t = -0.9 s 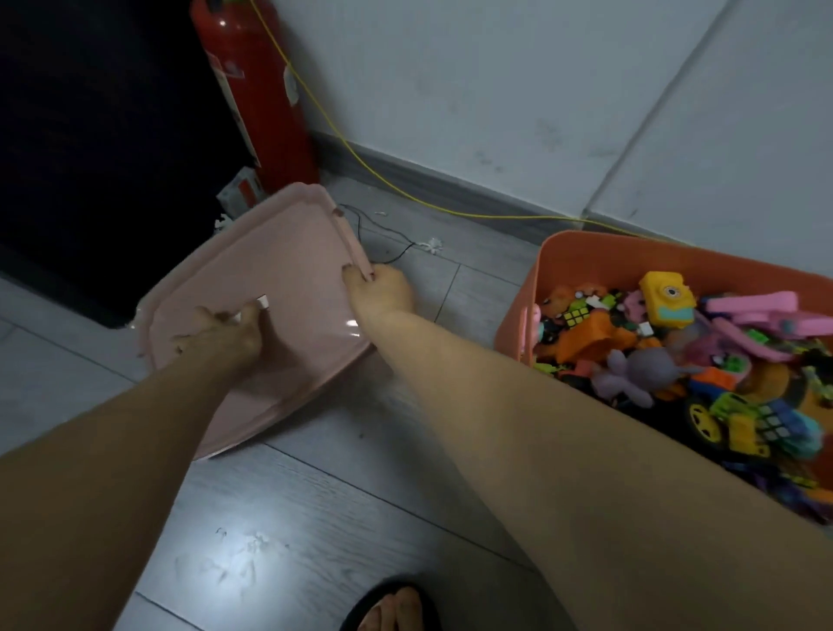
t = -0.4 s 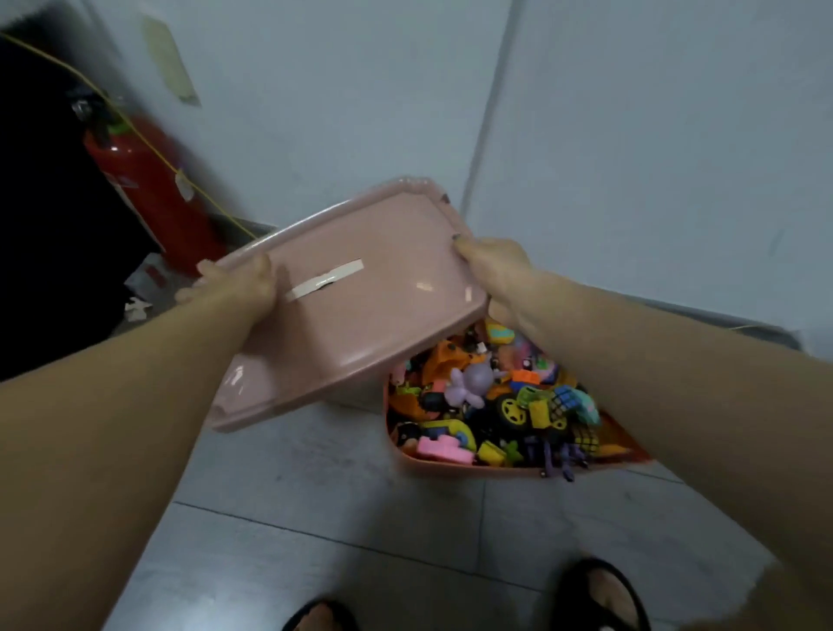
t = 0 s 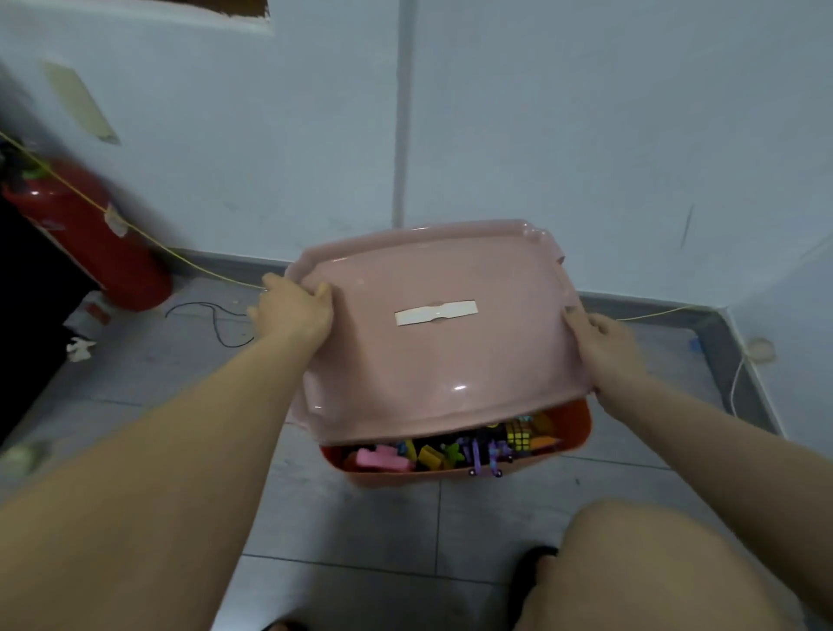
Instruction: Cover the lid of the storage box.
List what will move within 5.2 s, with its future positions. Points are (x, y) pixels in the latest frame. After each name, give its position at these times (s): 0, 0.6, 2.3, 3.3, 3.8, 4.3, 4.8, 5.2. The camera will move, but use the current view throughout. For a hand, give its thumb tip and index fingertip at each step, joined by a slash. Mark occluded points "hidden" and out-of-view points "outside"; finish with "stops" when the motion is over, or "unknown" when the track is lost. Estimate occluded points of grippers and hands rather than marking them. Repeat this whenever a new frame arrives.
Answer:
pink plastic lid: (439, 328) (425, 359) (421, 343) (429, 341) (434, 376) (446, 379) stops
small purple wheeled toy: (485, 454) (485, 454) hidden (505, 438) hidden hidden hidden hidden
left hand: (313, 283)/(275, 290) (281, 289)/(275, 319) (275, 292)/(277, 316) (282, 287)/(285, 314) (302, 293)/(301, 320) (311, 306)/(309, 324) (319, 313)/(319, 318) (327, 320)/(321, 318)
right hand: (570, 308)/(566, 340) (590, 333)/(539, 353) unknown

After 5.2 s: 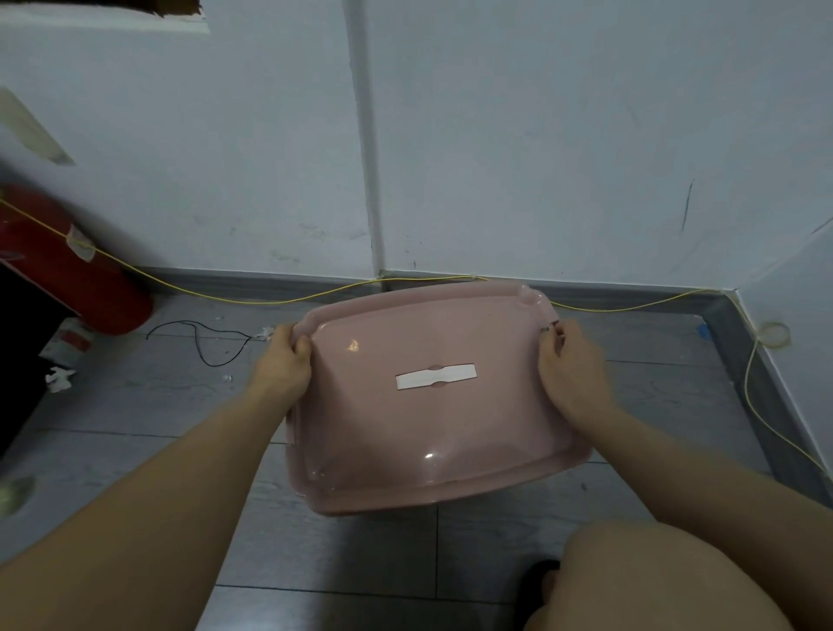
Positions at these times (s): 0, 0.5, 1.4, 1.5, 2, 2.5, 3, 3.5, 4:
pink plastic lid: (435, 393) (436, 392) (436, 393) (436, 394) (444, 371) (800, 177) (794, 274) (692, 320) (699, 316)
orange storage box of toys: hidden hidden hidden hidden (457, 375) outside outside (729, 297) (729, 293)
left hand: (303, 337)/(298, 334) (311, 333)/(301, 342) (313, 341)/(301, 371) (313, 337)/(304, 374) (315, 271)/(300, 321) outside/(437, 79) (628, 154)/(573, 215) (591, 245)/(563, 285) (601, 243)/(573, 276)
right hand: (549, 330)/(548, 342) (555, 325)/(553, 339) (547, 316)/(546, 354) (546, 317)/(545, 355) (586, 299)/(581, 344) outside outside (814, 274)/(806, 313) (813, 277)/(807, 319)

